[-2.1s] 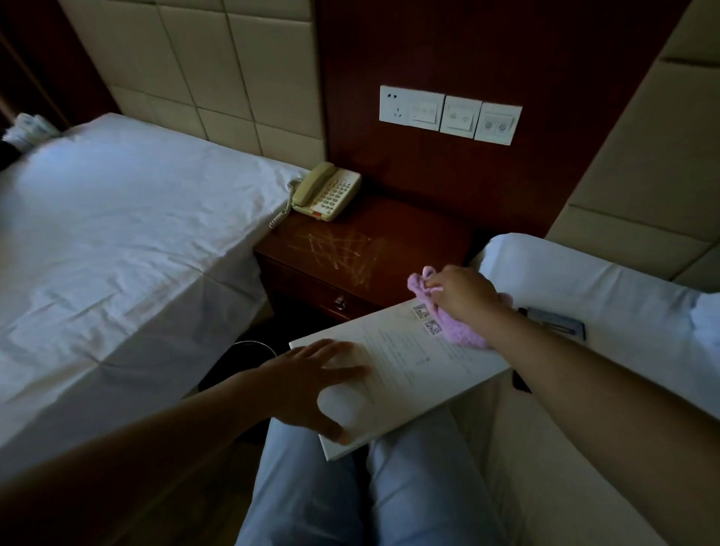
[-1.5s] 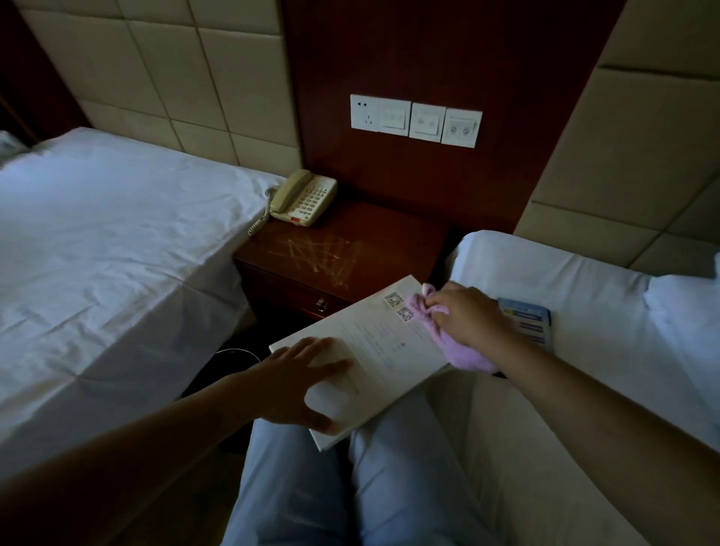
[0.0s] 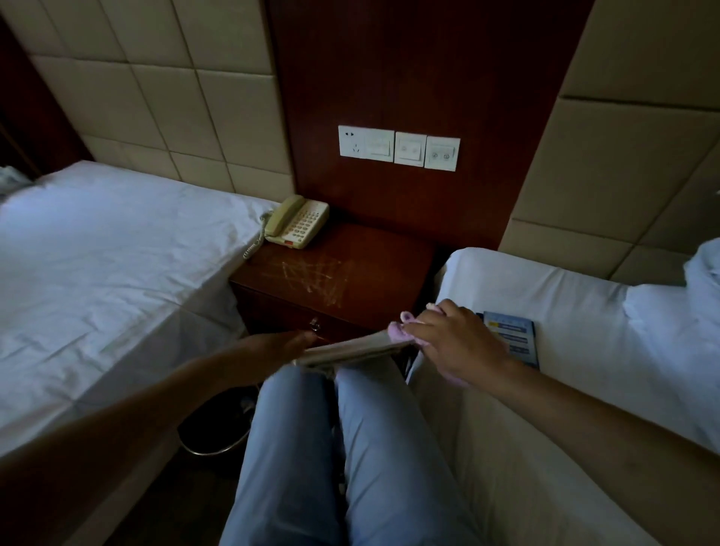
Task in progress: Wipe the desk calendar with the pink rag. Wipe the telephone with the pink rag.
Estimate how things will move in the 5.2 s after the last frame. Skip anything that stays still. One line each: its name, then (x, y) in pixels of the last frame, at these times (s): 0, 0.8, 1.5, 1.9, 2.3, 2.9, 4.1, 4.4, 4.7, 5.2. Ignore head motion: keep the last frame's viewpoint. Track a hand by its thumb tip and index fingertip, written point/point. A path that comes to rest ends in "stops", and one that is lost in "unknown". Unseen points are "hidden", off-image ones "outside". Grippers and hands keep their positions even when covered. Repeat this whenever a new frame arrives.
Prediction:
desk calendar: (360, 349) (475, 287) (524, 306) (514, 319) (506, 318) (506, 318) hidden hidden hidden hidden
pink rag: (414, 333) (565, 351) (616, 368) (605, 373) (581, 336) (398, 245) (275, 205) (277, 204) (297, 209) (275, 210)
left hand: (315, 336)/(317, 345) (422, 324)/(424, 307) (483, 321)/(481, 313) (471, 337)/(463, 330) (474, 315)/(456, 305) (395, 259)/(381, 227) (290, 228)/(282, 219) (297, 228)/(281, 216) (296, 229)/(279, 216) (294, 225)/(283, 222)
right hand: (421, 341)/(407, 324) (517, 304)/(517, 305) (593, 337)/(595, 337) (575, 338)/(579, 339) (551, 304)/(552, 299) (380, 224)/(385, 205) (278, 216)/(269, 215) (273, 214)/(268, 214) (285, 198)/(284, 202) (265, 212)/(263, 218)

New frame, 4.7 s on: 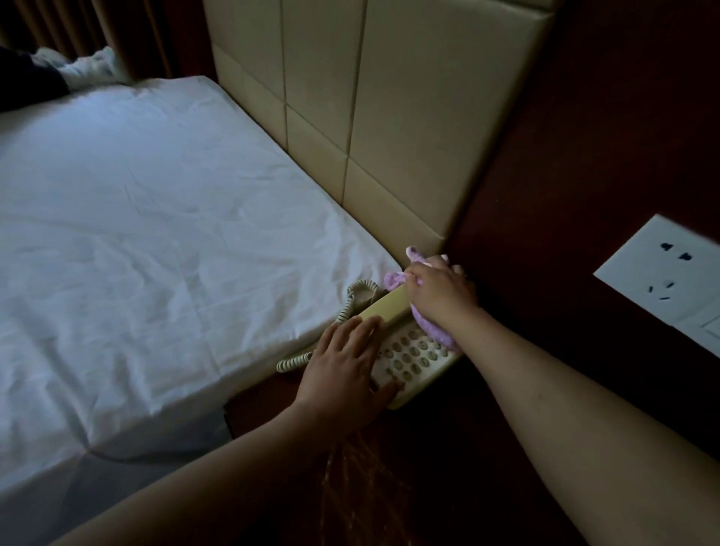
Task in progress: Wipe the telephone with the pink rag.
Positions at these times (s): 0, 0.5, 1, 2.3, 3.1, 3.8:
pink rag: (422, 302) (382, 297) (377, 308) (423, 347) (438, 398) (490, 330)
left hand: (402, 379)/(382, 317) (400, 381)/(383, 332) (346, 374)/(334, 322) (354, 369)/(381, 319) (381, 398)/(377, 321) (423, 409)/(375, 319)
right hand: (413, 274)/(405, 274) (360, 298)/(353, 297) (352, 317)/(356, 301) (402, 362)/(390, 335) (423, 421)/(406, 405) (491, 306)/(475, 282)

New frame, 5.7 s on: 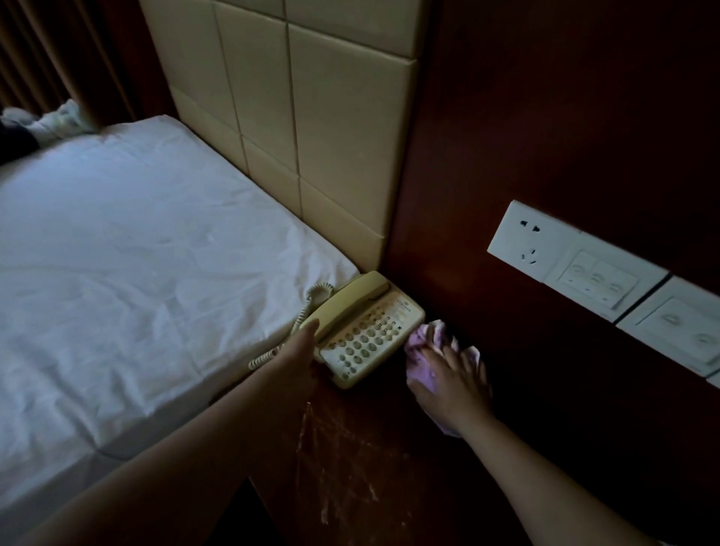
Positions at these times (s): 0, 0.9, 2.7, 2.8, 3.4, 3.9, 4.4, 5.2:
pink rag: (436, 369) (422, 370) (431, 350) (416, 362) (385, 315) (453, 380) (467, 384) (523, 476)
beige corded telephone: (360, 328) (365, 314) (340, 285) (338, 275) (323, 270) (361, 318) (368, 328) (362, 334)
left hand: (318, 325)/(323, 341) (332, 295)/(336, 305) (280, 267)/(306, 284) (277, 257)/(296, 279) (273, 263)/(298, 279) (319, 303)/(330, 312) (333, 315)/(337, 325) (465, 493)/(473, 424)
right hand: (411, 381)/(420, 347) (407, 373)/(404, 355) (432, 321)/(416, 311) (414, 348)/(397, 326) (372, 308)/(370, 302) (437, 383)/(426, 348) (457, 393)/(450, 368) (503, 517)/(514, 460)

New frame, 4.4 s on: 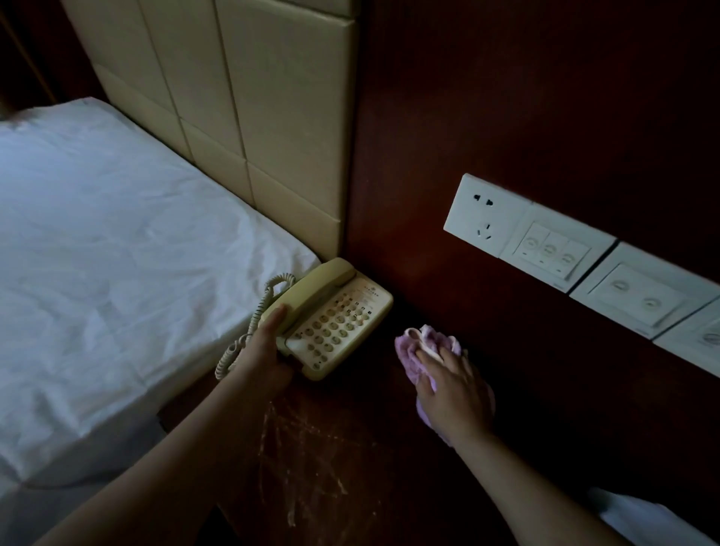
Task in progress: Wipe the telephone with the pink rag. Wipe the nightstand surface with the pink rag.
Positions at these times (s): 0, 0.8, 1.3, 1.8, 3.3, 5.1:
pink rag: (433, 366) (489, 451) (444, 358) (474, 408) (529, 520) (453, 492)
left hand: (290, 307)/(296, 317) (433, 477)/(438, 407) (420, 375)/(425, 343) (455, 438)/(451, 392) (493, 544)/(488, 485) unknown
right hand: (423, 375)/(416, 351) (471, 495)/(480, 437) (421, 381)/(425, 348) (446, 435)/(454, 391) outside/(502, 496) (413, 536)/(420, 472)

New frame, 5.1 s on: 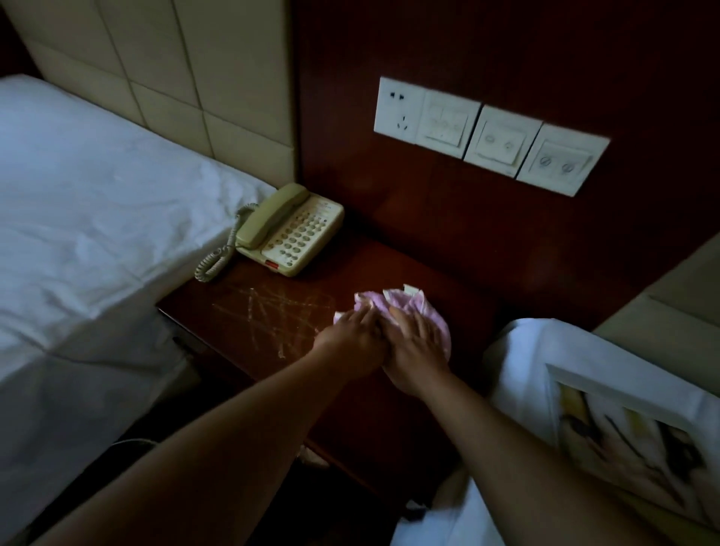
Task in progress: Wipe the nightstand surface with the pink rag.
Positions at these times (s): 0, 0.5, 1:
pink rag: (399, 313) (406, 358) (380, 270)
right hand: (374, 347)/(375, 308) (386, 399)/(385, 371) (361, 296)/(361, 266)

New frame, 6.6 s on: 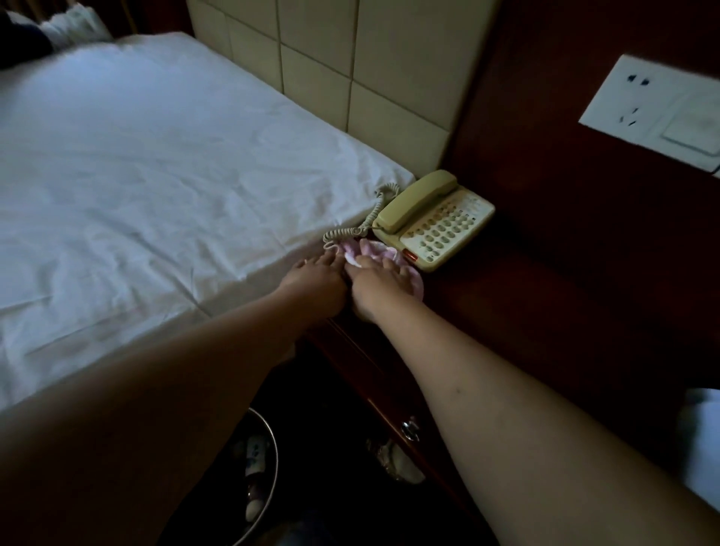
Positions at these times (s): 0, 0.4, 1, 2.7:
pink rag: (377, 263) (418, 330) (444, 277) (569, 390)
left hand: (348, 284)/(341, 255) (383, 369)/(375, 325) (425, 306)/(418, 273) (510, 417)/(540, 381)
right hand: (361, 281)/(341, 253) (387, 361)/(381, 331) (425, 298)/(425, 273) (539, 431)/(544, 376)

